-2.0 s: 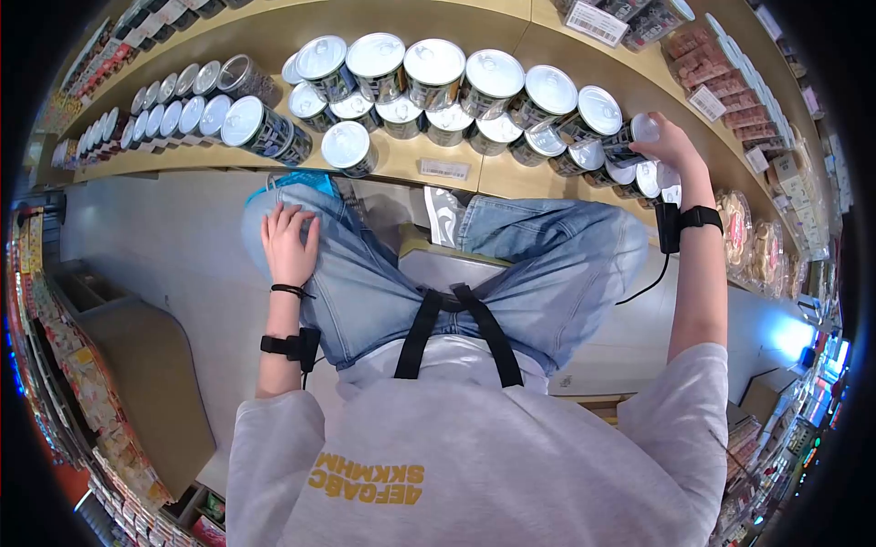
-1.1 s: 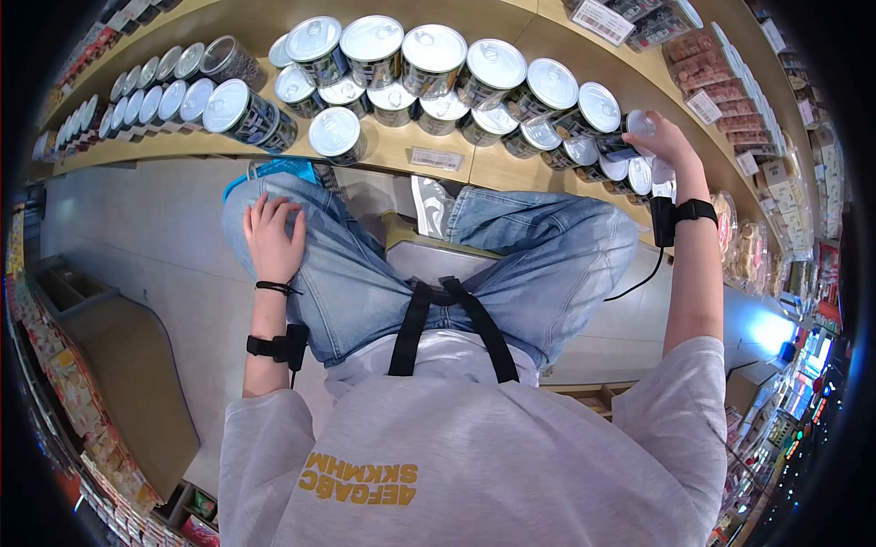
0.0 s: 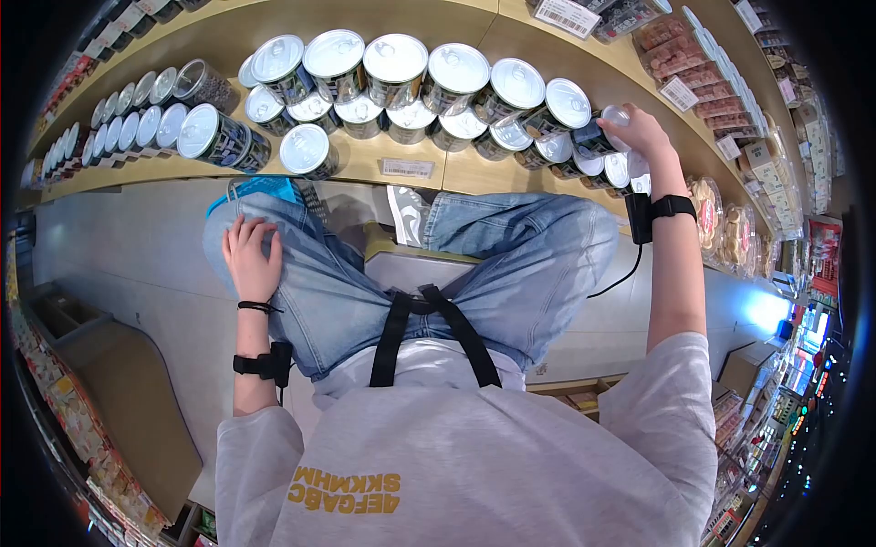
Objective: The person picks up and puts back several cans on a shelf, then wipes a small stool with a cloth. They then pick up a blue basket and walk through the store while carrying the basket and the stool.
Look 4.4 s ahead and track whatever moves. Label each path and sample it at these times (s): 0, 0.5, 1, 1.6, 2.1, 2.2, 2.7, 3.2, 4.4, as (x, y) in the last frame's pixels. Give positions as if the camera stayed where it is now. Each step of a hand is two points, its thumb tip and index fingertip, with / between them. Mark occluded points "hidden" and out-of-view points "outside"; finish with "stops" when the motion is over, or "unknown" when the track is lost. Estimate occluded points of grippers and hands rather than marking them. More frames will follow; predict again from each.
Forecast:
right hand: (600, 126)/(626, 105) (612, 139)/(637, 131) (605, 137)/(626, 118) (606, 147)/(618, 115) (604, 135)/(626, 121) (602, 133)/(624, 118) (597, 136)/(620, 107) (602, 140)/(619, 105) (650, 156)/(644, 155)

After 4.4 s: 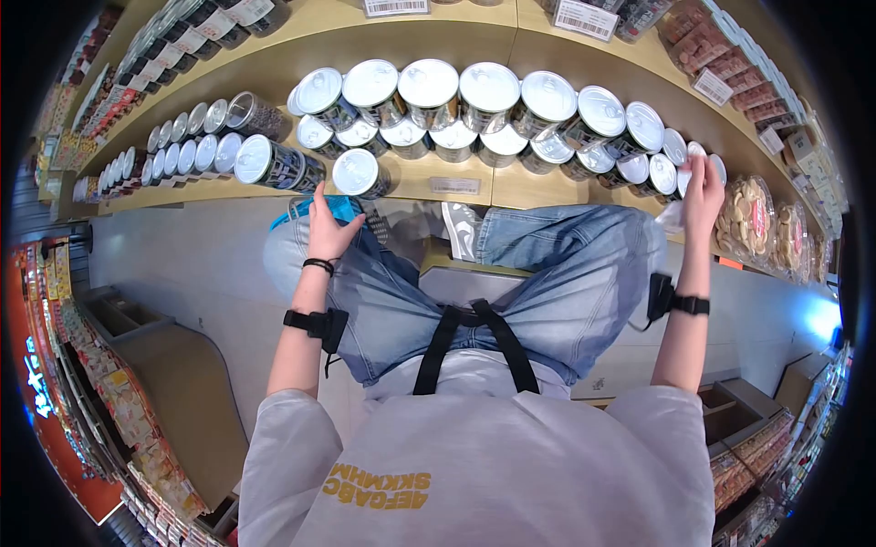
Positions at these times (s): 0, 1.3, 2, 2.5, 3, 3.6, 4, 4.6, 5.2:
dark green can with silver lid: (361, 175) (528, 253) (510, 269) (692, 180) (672, 145) stops
crumpled white cloth: (671, 215) (570, 300) (581, 287) hidden hidden hidden hidden (671, 284) (602, 233)
left hand: (361, 218)/(322, 184) (514, 252)/(507, 208) (510, 293)/(514, 221) (475, 252)/(479, 231) (481, 253)/(475, 210) (627, 180)/(655, 146) (622, 182)/(647, 137) (267, 182)/(229, 195) (276, 151)/(237, 157)
right hand: (687, 159)/(681, 157) (556, 262)/(544, 239) (563, 248)/(539, 228) (695, 192)/(715, 161) (678, 159)/(687, 123) (680, 167)/(685, 122) (680, 167)/(689, 124) (661, 272)/(669, 252) (582, 232)/(589, 194)

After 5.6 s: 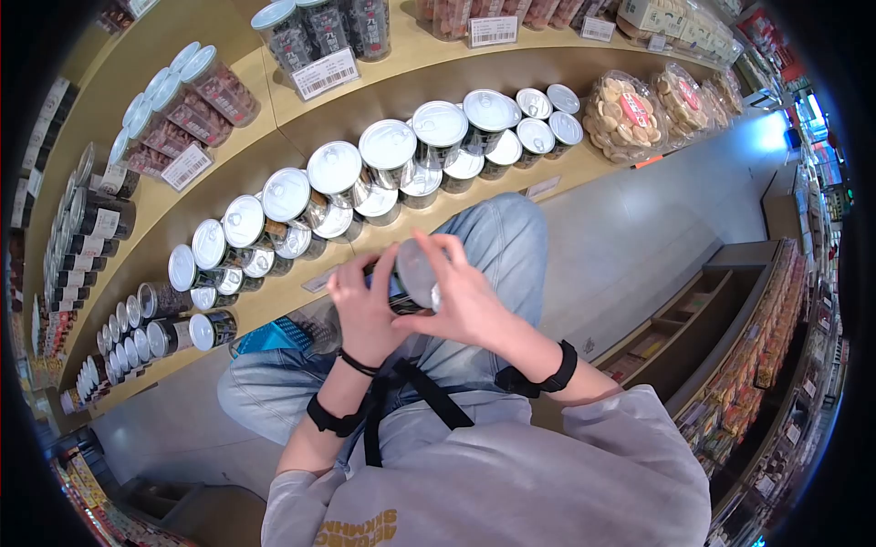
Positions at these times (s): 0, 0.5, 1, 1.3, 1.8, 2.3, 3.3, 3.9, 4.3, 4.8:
dark green can with silver lid: (405, 276) (564, 148) (523, 109) stops
dark green can with silver lid: (212, 330) (212, 330) (212, 330) (212, 330) (212, 330) (212, 330) (213, 328) (328, 363) (441, 315) (578, 117)
crumpled white cloth: (437, 295) hidden hidden hidden hidden hidden hidden (397, 337) hidden hidden
left hand: (417, 303)/(386, 249) (446, 280)/(429, 226) (402, 309)/(386, 274) (396, 324)/(381, 291) (339, 317)/(320, 290) (269, 340)/(239, 322) (221, 331)/(189, 325) (308, 367)/(299, 297) (441, 337)/(417, 278) (389, 334)/(372, 306)
right hand: (406, 326)/(421, 235) (563, 176)/(589, 123) (536, 128)/(531, 81) (528, 124)/(536, 78) (532, 127)/(535, 80) (527, 125)/(534, 77) (519, 234)/(513, 205) (377, 378)/(335, 289) (460, 337)/(444, 267) (596, 137)/(585, 90)

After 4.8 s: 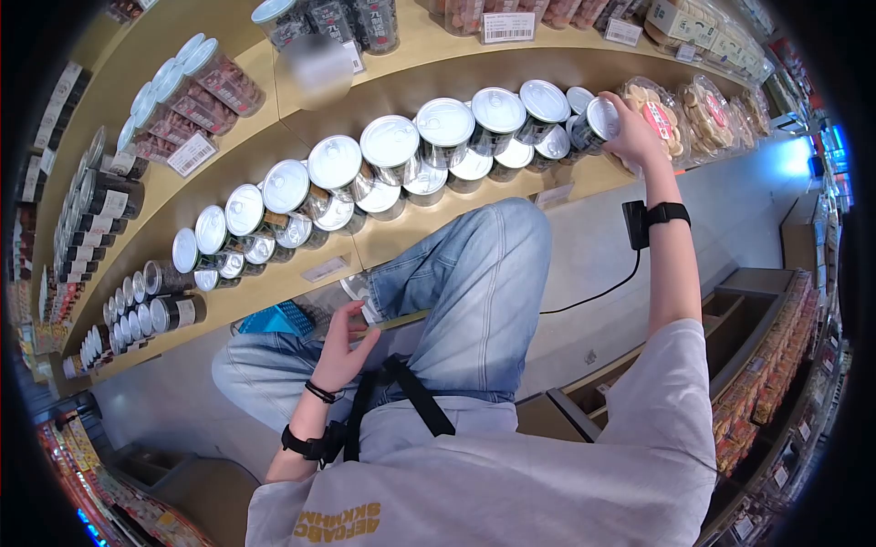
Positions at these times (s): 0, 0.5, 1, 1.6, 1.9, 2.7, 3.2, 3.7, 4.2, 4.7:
dark green can with silver lid: (594, 124) (580, 112) (589, 100) (580, 106) stops
crumpled white cloth: hidden hidden hidden hidden hidden (489, 330) (457, 284) (384, 358) (394, 355) (409, 353)
left hand: (376, 334)/(363, 303) (383, 335)/(369, 299) (393, 336)/(383, 299) (391, 341)/(381, 305) (392, 341)/(384, 306) (390, 356)/(382, 327) (278, 437)/(282, 407) outside outside outside
right hand: (611, 147)/(603, 96) (597, 126)/(575, 83) (559, 130)/(537, 78) (588, 125)/(579, 78) (586, 121)/(572, 76) (484, 308)/(481, 304) (439, 268)/(437, 265) (366, 356)/(362, 347) (380, 355)/(376, 340) (383, 348)/(381, 333)

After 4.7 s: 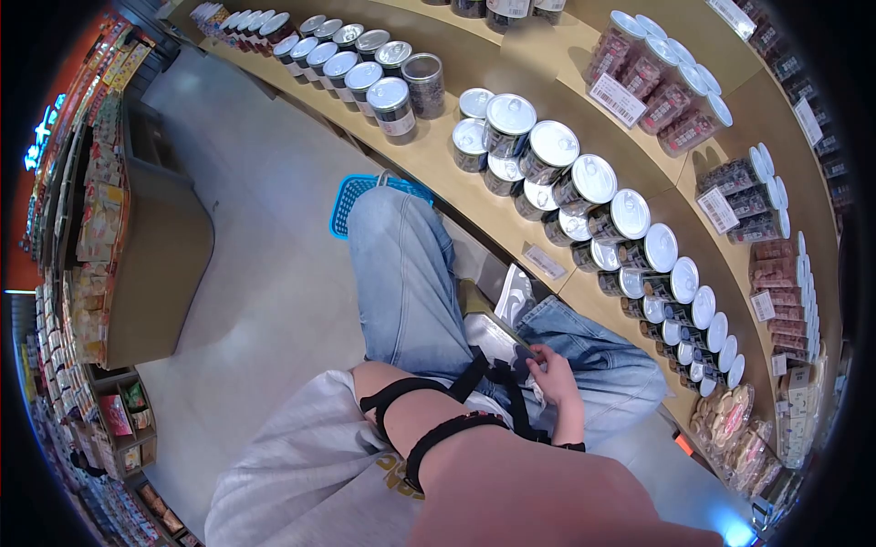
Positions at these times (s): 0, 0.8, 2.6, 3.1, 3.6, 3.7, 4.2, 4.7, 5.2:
crumpled white cloth: (539, 384) (541, 380) hidden hidden (522, 363) (523, 363) (526, 367) (528, 370) (535, 365)

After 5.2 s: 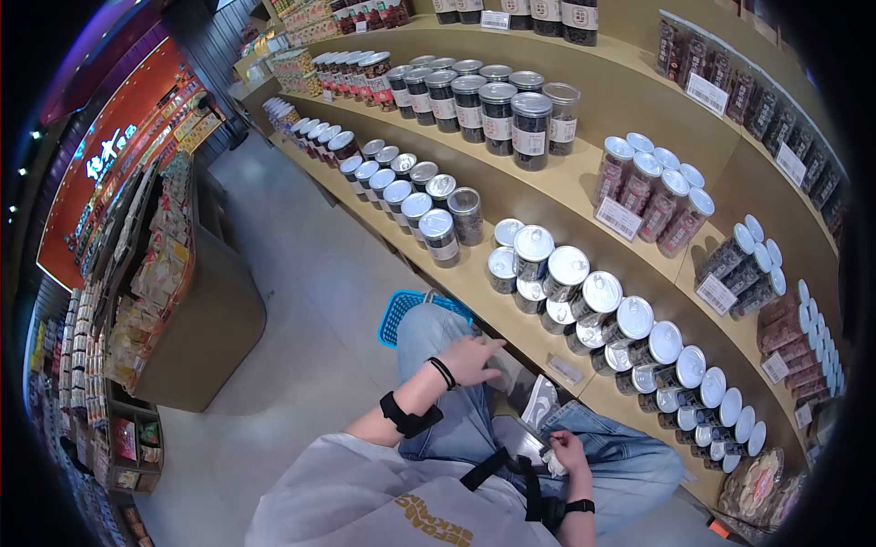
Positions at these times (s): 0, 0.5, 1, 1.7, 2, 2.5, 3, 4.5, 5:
crumpled white cloth: (554, 461) (557, 459) (553, 458) (542, 461) (525, 462) (503, 463) hidden (453, 435) (449, 433)
left hand: (496, 373)/(501, 341) (442, 332)/(441, 329) (441, 334)/(441, 331) (444, 334)/(444, 331) (444, 334)/(445, 330) (440, 332)/(441, 328) (443, 333)/(444, 329) (423, 368)/(423, 351) (407, 401)/(405, 381)
right hand: (552, 441)/(553, 437) (555, 440)/(555, 438) (550, 441)/(550, 438) (537, 444)/(540, 439) (521, 444)/(526, 438) (492, 446)/(496, 437) (487, 452)/(493, 450) (451, 449)/(450, 435) (450, 444)/(450, 439)

